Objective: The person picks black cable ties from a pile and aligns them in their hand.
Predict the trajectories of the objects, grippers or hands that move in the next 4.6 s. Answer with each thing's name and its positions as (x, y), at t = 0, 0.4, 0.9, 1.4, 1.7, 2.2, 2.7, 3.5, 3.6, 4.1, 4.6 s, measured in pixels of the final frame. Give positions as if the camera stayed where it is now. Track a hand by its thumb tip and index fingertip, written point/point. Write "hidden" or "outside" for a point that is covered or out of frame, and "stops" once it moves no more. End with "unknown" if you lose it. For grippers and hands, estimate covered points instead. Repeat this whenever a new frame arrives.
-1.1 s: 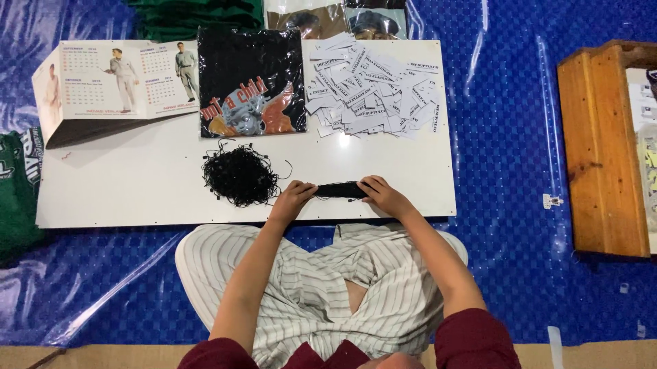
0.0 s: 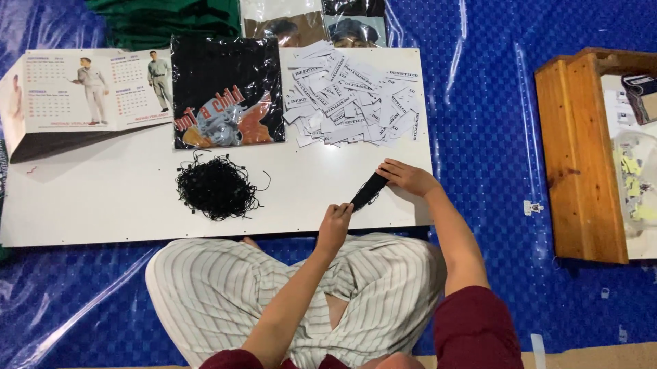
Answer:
aligned bundle of black cable ties: (370, 190) (373, 186) (371, 189) (379, 191) (381, 190) (382, 189) (386, 186) (418, 185) (419, 185) (416, 186) (411, 178)
left hand: (348, 210)/(352, 204) (354, 214)/(354, 203) (359, 215)/(347, 197) (375, 207)/(369, 200) (368, 177)/(360, 168) (376, 166)/(368, 161) (376, 156)/(367, 155) (407, 156)/(397, 155) (407, 157)/(398, 155) (354, 161)/(350, 158) (238, 195)/(225, 167)
right hand: (385, 184)/(377, 170) (390, 192)/(383, 171) (386, 201)/(392, 189) (398, 175)/(396, 157) (401, 178)/(404, 159) (401, 169)/(399, 149) (363, 209)/(359, 197) (411, 211)/(410, 201) (414, 210)/(412, 200) (403, 203)/(402, 189) (407, 206)/(408, 199)

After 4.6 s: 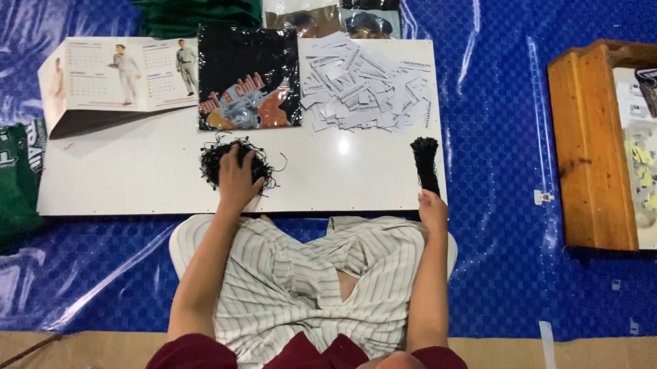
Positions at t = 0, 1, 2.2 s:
left hand: (262, 179)/(251, 152) (217, 159)/(230, 163) (250, 173)/(245, 172)
right hand: (422, 196)/(423, 190) (395, 209)/(390, 193) (375, 203)/(373, 191)

